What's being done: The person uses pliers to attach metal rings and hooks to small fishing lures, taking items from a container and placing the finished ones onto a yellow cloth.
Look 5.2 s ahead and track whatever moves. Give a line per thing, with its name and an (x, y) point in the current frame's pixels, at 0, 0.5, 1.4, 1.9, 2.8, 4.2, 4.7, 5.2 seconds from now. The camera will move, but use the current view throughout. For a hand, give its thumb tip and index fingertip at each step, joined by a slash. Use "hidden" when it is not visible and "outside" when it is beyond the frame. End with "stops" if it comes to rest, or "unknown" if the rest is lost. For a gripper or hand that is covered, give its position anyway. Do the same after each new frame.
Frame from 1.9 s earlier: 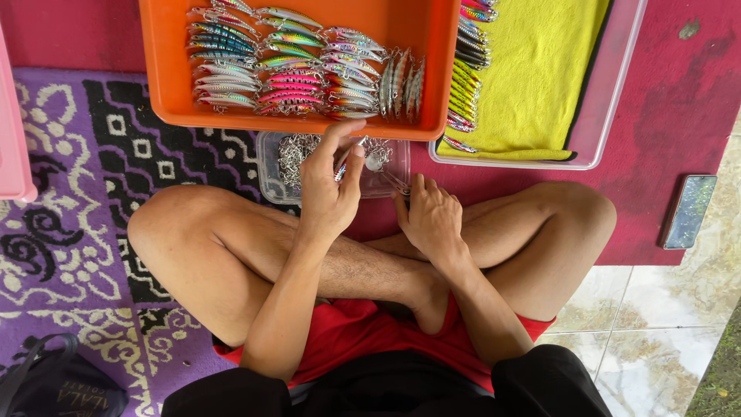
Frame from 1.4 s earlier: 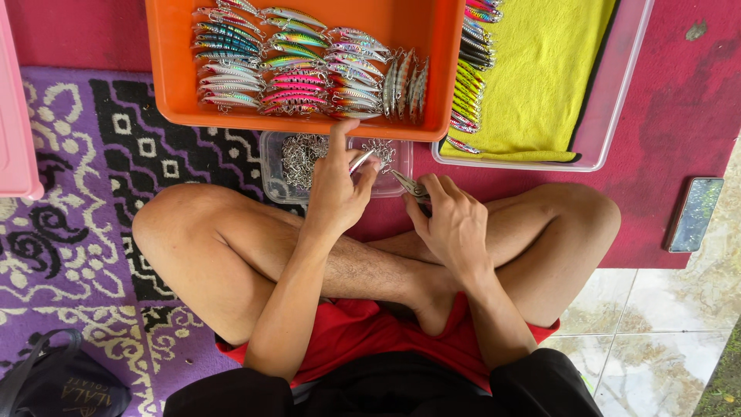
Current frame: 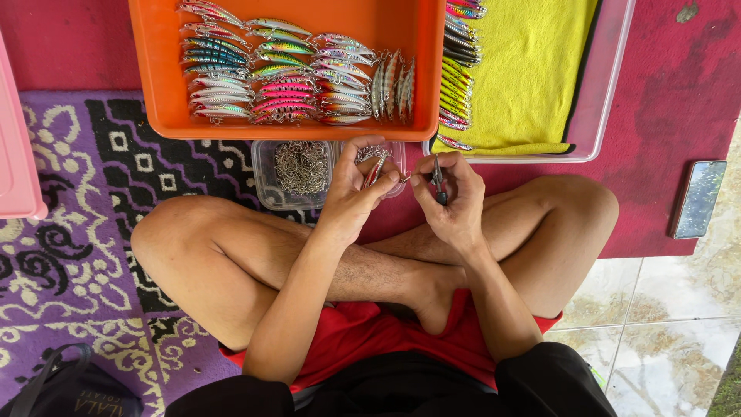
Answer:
small metal pliers with black handles: (439, 185) (438, 186) (441, 177) (404, 198) (396, 199) (392, 199) (413, 189) (413, 189)
silver and red spotted fishing lure: (374, 171) (382, 172) (372, 174) (361, 161) (358, 164) (358, 164) (352, 161) (356, 144)
tiny metal split ring: (404, 177) (406, 177) (406, 177) (384, 163) (385, 164) (385, 165) (414, 142) (414, 143)
left hand: (399, 176)/(382, 138) (404, 183)/(392, 148) (407, 182)/(385, 124) (385, 167)/(363, 134) (386, 168)/(361, 137) (384, 169)/(365, 141) (350, 165)/(347, 152) (359, 156)/(368, 143)
right hand: (413, 178)/(425, 173) (415, 175)/(423, 172) (408, 181)/(420, 173) (407, 185)/(374, 201) (405, 188)/(378, 209) (397, 193)/(375, 211) (423, 168)/(399, 188) (423, 168)/(399, 186)

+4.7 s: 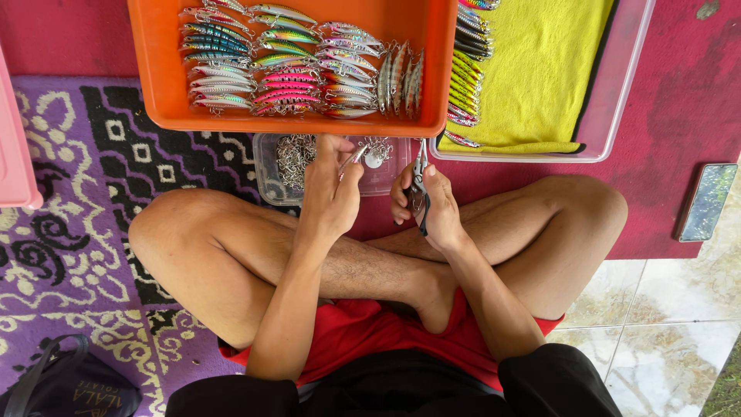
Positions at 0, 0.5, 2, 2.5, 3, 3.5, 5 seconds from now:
small metal pliers with black handles: (419, 188) (420, 188) (407, 194) (411, 196) (408, 194) (414, 195) (407, 199)
silver and red spotted fishing lure: (357, 156) (362, 140) (390, 164) (390, 157) (389, 155) stops
tiny metal split ring: (423, 139) (422, 140) (397, 171) (400, 170) (397, 167) stops
left hand: (355, 161)/(352, 147) (365, 152)/(374, 138) (391, 180)/(397, 164) (394, 182)/(396, 159) (392, 179)/(394, 157) (390, 175)/(394, 155) (393, 172)/(397, 154)
right hand: (431, 166)/(405, 185) (430, 166)/(405, 184) (411, 184)/(397, 215) (418, 190)/(397, 212) (412, 184)/(392, 208) (414, 184)/(407, 215) (414, 182)/(397, 213)

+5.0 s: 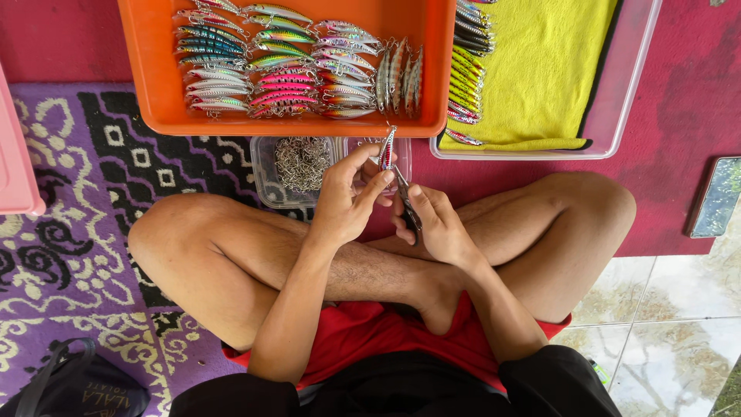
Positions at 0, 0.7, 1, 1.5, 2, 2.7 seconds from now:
small metal pliers with black handles: (406, 200) (405, 205) (407, 188) (409, 207) (404, 184) (403, 185)
right hand: (413, 183)/(396, 215) (411, 180)/(391, 211) (409, 189)/(409, 194) (413, 183)/(394, 214) (413, 183)/(407, 205) (408, 181)/(401, 204)

